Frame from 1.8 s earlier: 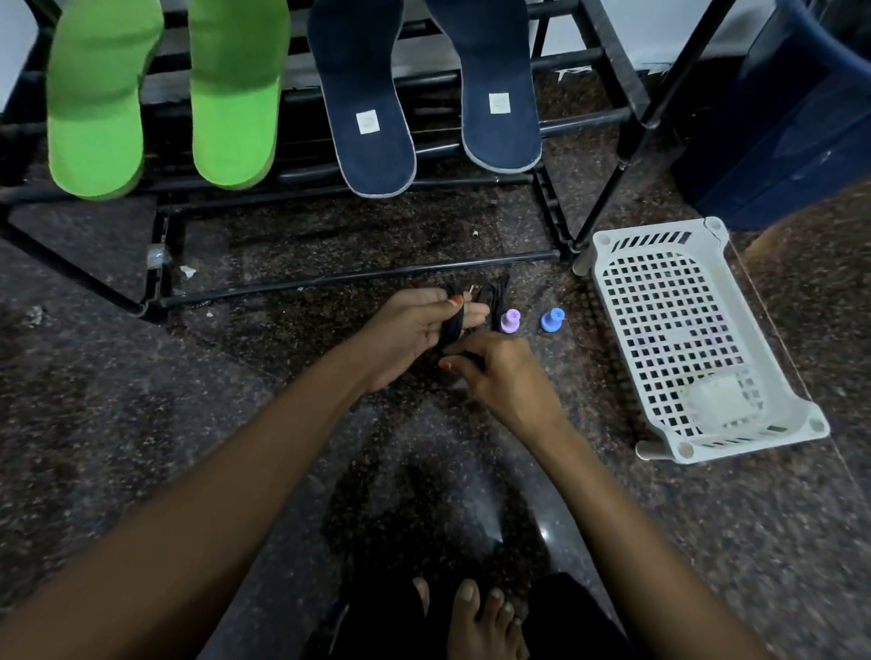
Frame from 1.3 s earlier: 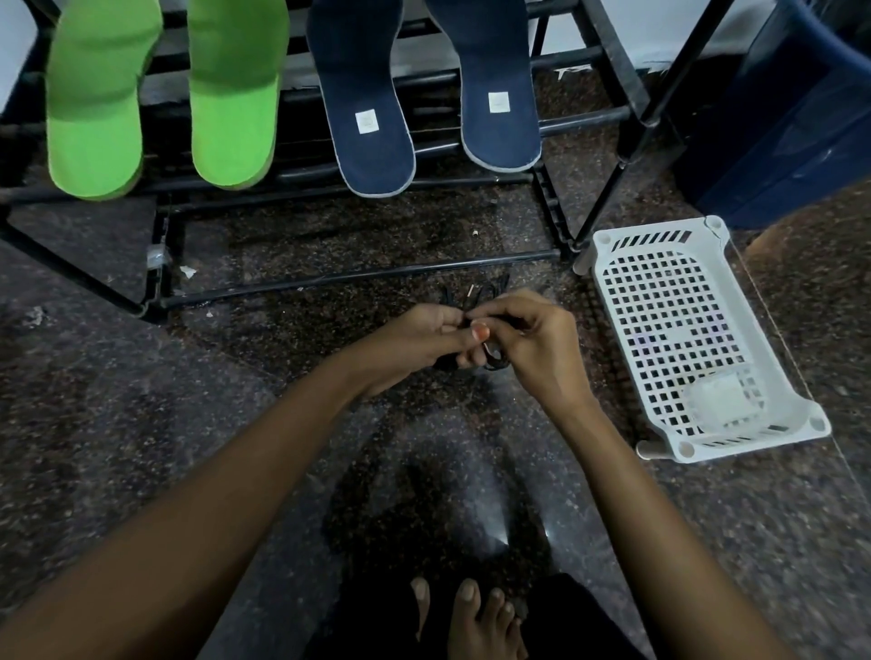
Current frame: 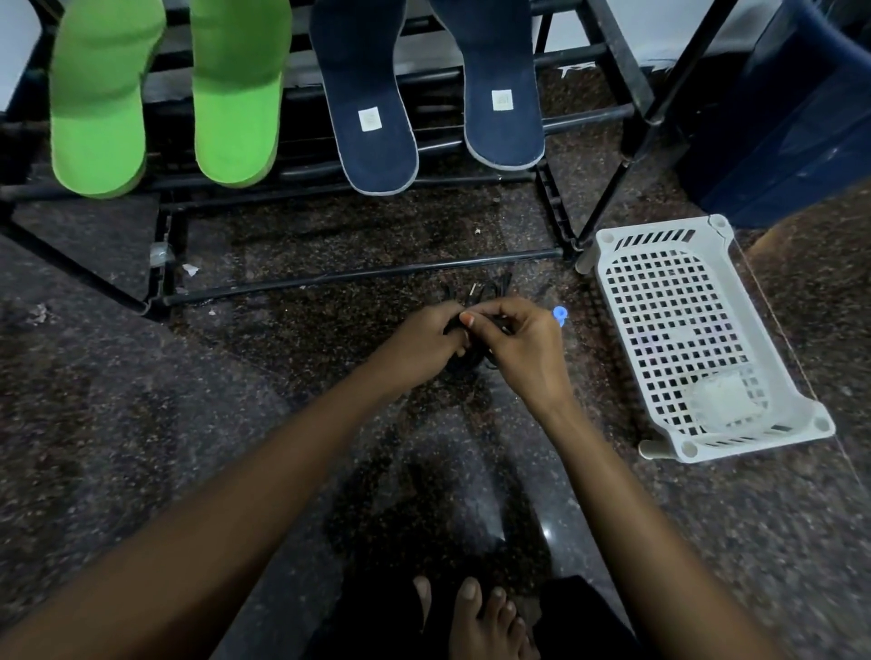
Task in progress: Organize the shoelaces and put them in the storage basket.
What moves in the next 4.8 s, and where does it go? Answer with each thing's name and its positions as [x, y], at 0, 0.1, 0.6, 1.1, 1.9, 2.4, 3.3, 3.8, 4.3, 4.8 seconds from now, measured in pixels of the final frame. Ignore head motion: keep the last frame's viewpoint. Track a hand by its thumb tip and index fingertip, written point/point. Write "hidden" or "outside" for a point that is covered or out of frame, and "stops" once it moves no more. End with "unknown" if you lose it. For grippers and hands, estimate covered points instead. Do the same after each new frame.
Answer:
black shoelace: [464, 343] [465, 346] [467, 332] [462, 320] [469, 336] [463, 329] [484, 328] [501, 329] [533, 326] [635, 273]
left hand: [467, 323]/[474, 332] [467, 322]/[469, 330] [458, 313]/[467, 309] [454, 306]/[454, 308] [475, 323]/[485, 327] [469, 309]/[480, 318] [483, 306]/[490, 312] [498, 332]/[503, 317] [527, 319]/[523, 309] [516, 312]/[528, 311]
right hand: [465, 313]/[461, 312] [472, 316]/[462, 308] [485, 325]/[478, 306] [459, 331]/[462, 317] [484, 324]/[488, 303] [471, 325]/[471, 325] [503, 313]/[484, 310] [511, 322]/[504, 307] [539, 316]/[532, 313] [643, 265]/[652, 272]

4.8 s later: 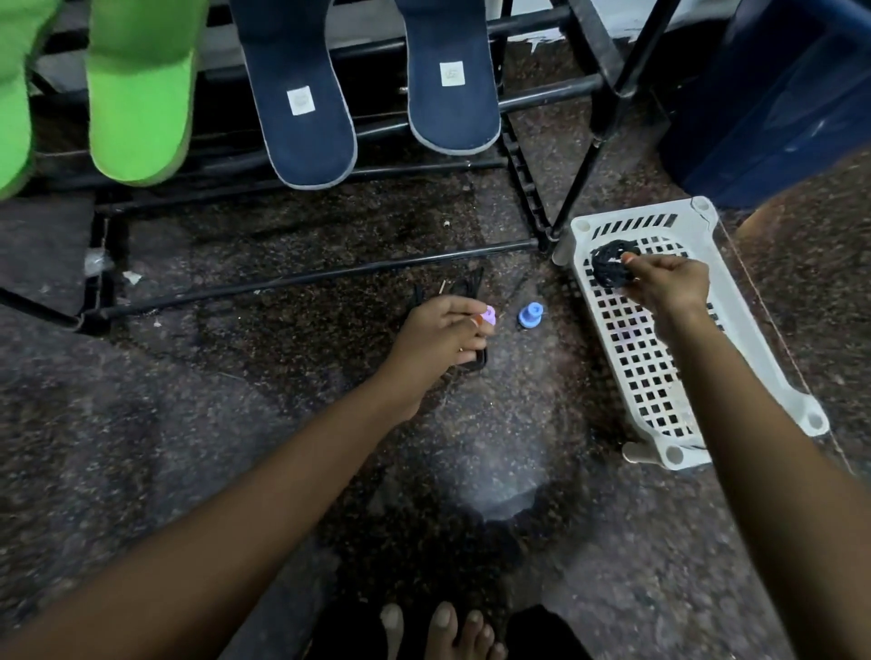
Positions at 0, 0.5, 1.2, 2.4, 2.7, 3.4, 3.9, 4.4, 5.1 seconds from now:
black shoelace: [467, 294] [467, 294] [467, 294] [424, 312] [420, 313] [423, 348] [443, 360] [458, 369] [446, 374]
left hand: [482, 313]/[494, 312] [467, 318]/[482, 315] [467, 321]/[484, 318] [369, 339]/[384, 334] [367, 339]/[380, 333] [408, 336]/[410, 306] [432, 330]/[440, 318] [367, 293]/[387, 301] [416, 299]/[434, 327]
right hand: [622, 255]/[631, 262] [608, 254]/[612, 257] [629, 250]/[627, 247] [419, 332]/[426, 315] [425, 331]/[422, 320] [423, 322]/[412, 318] [443, 323]/[433, 325] [511, 306]/[500, 309] [459, 305]/[448, 282]

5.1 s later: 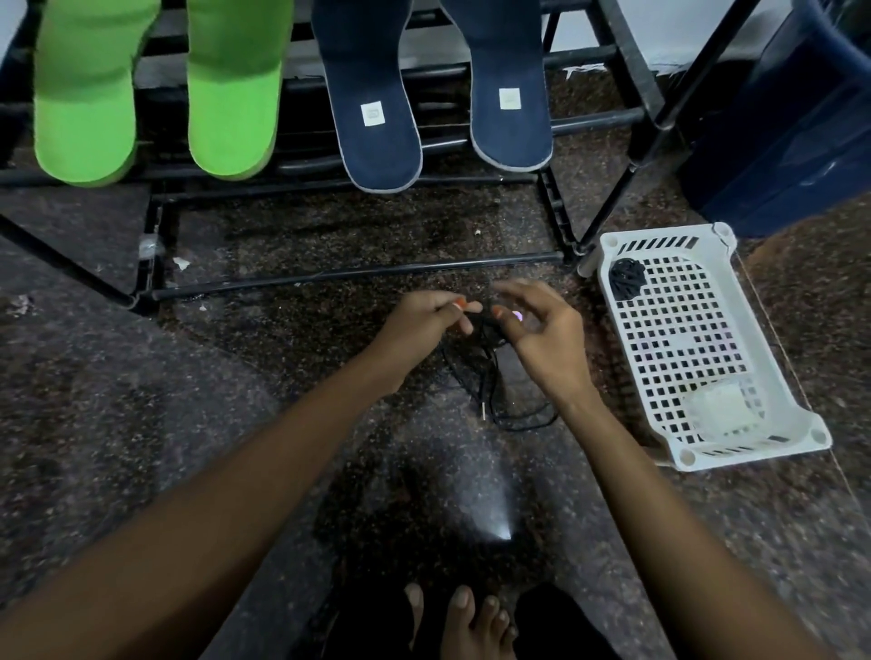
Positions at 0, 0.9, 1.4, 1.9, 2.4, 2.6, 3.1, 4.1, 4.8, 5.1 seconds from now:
black shoelace: [490, 367] [498, 375] [493, 390] [499, 374] [491, 371] [477, 363] [473, 368] [453, 333] [451, 365] [460, 368]
left hand: [457, 299]/[472, 326] [486, 290]/[500, 290] [467, 287]/[469, 291] [475, 315]/[493, 330] [472, 291]/[495, 295] [458, 289]/[480, 281] [459, 311]/[471, 303] [452, 298]/[472, 292] [449, 320]/[454, 316] [464, 330]/[481, 338]
right hand: [496, 307]/[487, 285] [499, 300]/[487, 290] [461, 340]/[452, 334] [495, 302]/[485, 293] [492, 312]/[489, 294] [463, 335]/[456, 328] [461, 334]/[453, 326] [450, 331]/[443, 345] [464, 338]/[451, 333] [478, 314]/[472, 313]

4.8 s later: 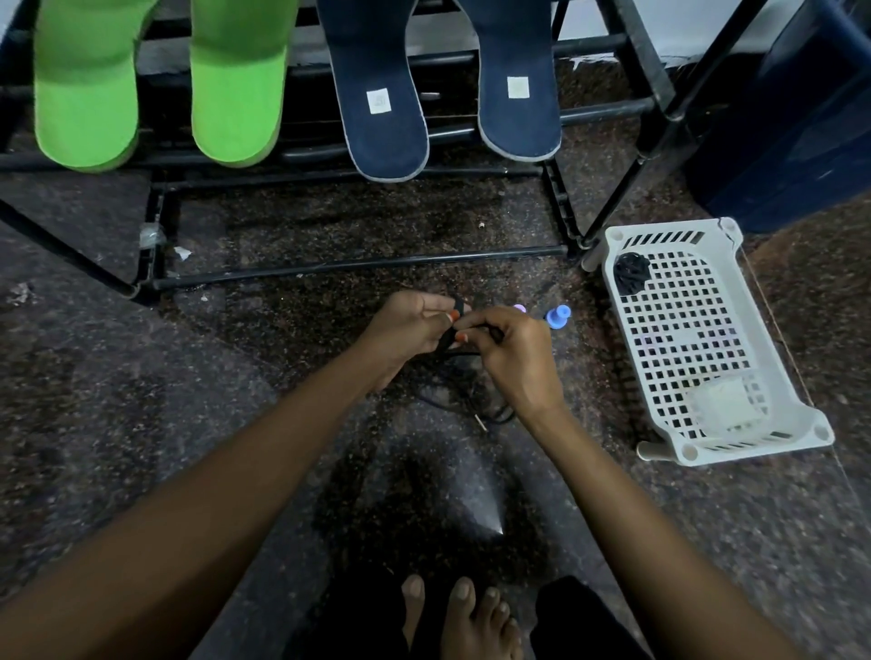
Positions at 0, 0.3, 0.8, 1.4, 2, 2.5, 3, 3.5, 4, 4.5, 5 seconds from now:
black shoelace: [456, 357] [465, 359] [468, 338] [454, 331] [471, 357] [470, 318] [460, 340] [477, 360] [473, 330] [456, 326] [459, 351]
left hand: [453, 312]/[458, 308] [468, 322]/[485, 330] [464, 291]/[489, 283] [452, 311]/[465, 295] [488, 336]/[501, 340] [471, 300]/[490, 290] [459, 322]/[465, 309] [485, 337]/[495, 340] [475, 305]/[499, 306] [458, 313]/[470, 304] [466, 331]/[479, 343]
right hand: [469, 331]/[455, 326] [483, 307]/[477, 305] [479, 323]/[466, 311] [461, 346]/[453, 336] [498, 303]/[493, 294] [470, 338]/[461, 354] [466, 344]/[456, 338] [500, 303]/[492, 294] [477, 342]/[464, 345] [456, 350]/[447, 351] [486, 326]/[474, 326]

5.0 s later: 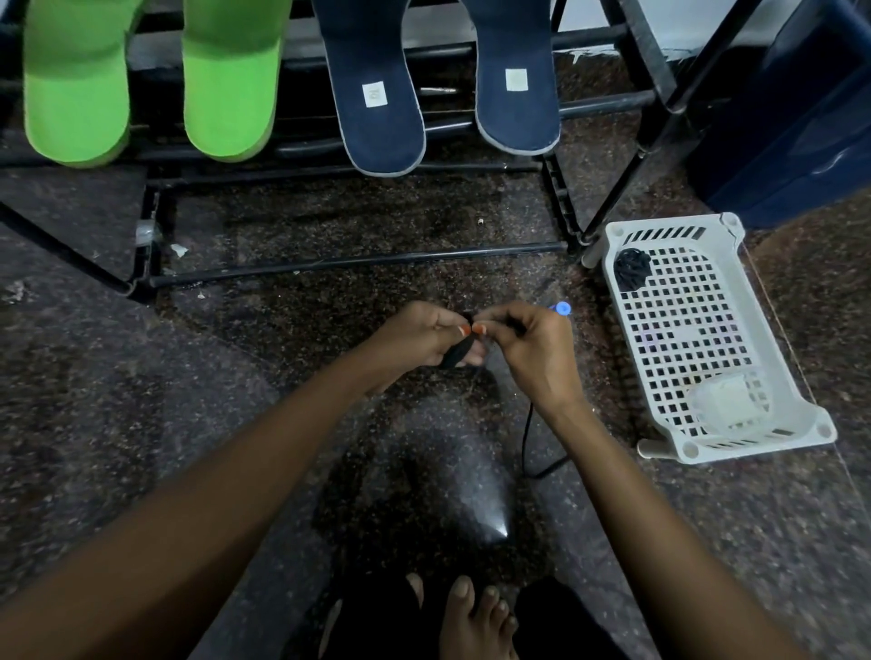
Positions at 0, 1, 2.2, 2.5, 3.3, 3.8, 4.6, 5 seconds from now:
black shoelace: [457, 348] [463, 329] [460, 350] [467, 355] [448, 317] [455, 345] [467, 339] [459, 334]
left hand: [464, 328]/[477, 340] [469, 308]/[493, 309] [467, 334]/[480, 347] [484, 341]/[496, 348] [449, 303]/[467, 296] [470, 332]/[482, 340] [474, 314]/[491, 327] [454, 307]/[454, 311]
right hand: [485, 323]/[473, 323] [470, 345]/[456, 353] [489, 320]/[478, 316] [492, 313]/[482, 308] [447, 355]/[440, 354] [473, 333]/[459, 329] [487, 318]/[472, 311] [476, 324]/[462, 314]

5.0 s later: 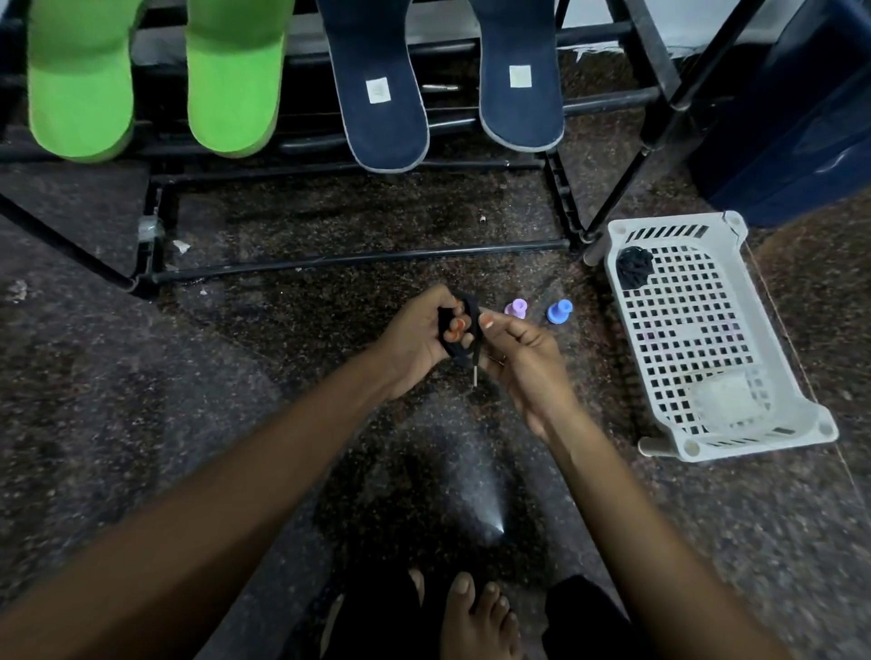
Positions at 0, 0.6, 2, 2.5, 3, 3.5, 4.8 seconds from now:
black shoelace: [461, 331] [467, 326] [467, 332] [470, 326] [477, 328] [494, 323] [687, 265]
left hand: [456, 304]/[456, 308] [466, 313]/[477, 310] [473, 320]/[475, 301] [484, 315]/[482, 302] [482, 316]/[485, 304] [498, 308]/[500, 299] [560, 314]/[564, 299]
right hand: [478, 321]/[464, 311] [483, 321]/[481, 294] [483, 336]/[480, 326] [488, 336]/[484, 328] [520, 322]/[512, 314] [515, 319]/[499, 316] [701, 257]/[711, 262]

